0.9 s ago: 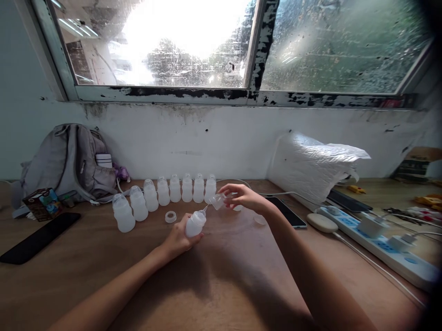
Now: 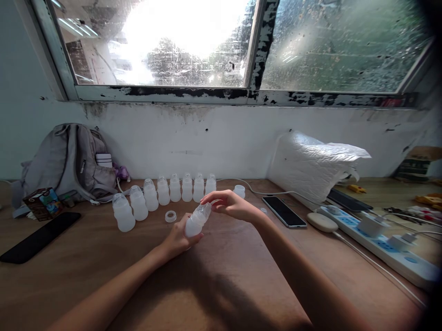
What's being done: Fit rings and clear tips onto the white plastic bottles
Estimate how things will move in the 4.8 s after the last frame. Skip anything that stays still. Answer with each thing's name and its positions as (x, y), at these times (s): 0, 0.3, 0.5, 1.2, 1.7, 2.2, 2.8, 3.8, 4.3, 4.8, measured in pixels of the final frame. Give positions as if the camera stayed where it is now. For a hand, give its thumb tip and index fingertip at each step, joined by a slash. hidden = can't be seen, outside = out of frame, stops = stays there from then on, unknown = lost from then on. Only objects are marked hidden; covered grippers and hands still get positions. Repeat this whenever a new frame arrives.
white plastic baby bottle with ring and teat: (194, 226) (194, 226) (194, 226) (193, 227) (196, 230) (198, 243) (199, 252) (216, 200) (223, 193) (221, 194)
clear plastic bottle cap: (204, 210) (203, 210) (202, 211) (202, 211) (207, 217) (215, 217) (222, 219) (224, 188) (225, 179) (224, 180)
left hand: (201, 235)/(198, 222) (201, 235)/(198, 222) (201, 235)/(198, 221) (201, 234)/(197, 222) (202, 242)/(200, 229) (213, 251)/(212, 239) (219, 268)/(220, 244) (199, 233)/(195, 211) (191, 231)/(188, 215) (182, 223)/(176, 208)
right hand: (213, 209)/(203, 205) (205, 209)/(202, 203) (206, 212)/(200, 205) (208, 215)/(197, 207) (212, 224)/(204, 214) (223, 217)/(213, 210) (232, 225)/(223, 213) (227, 190)/(221, 184) (226, 181)/(223, 175) (226, 181)/(224, 175)

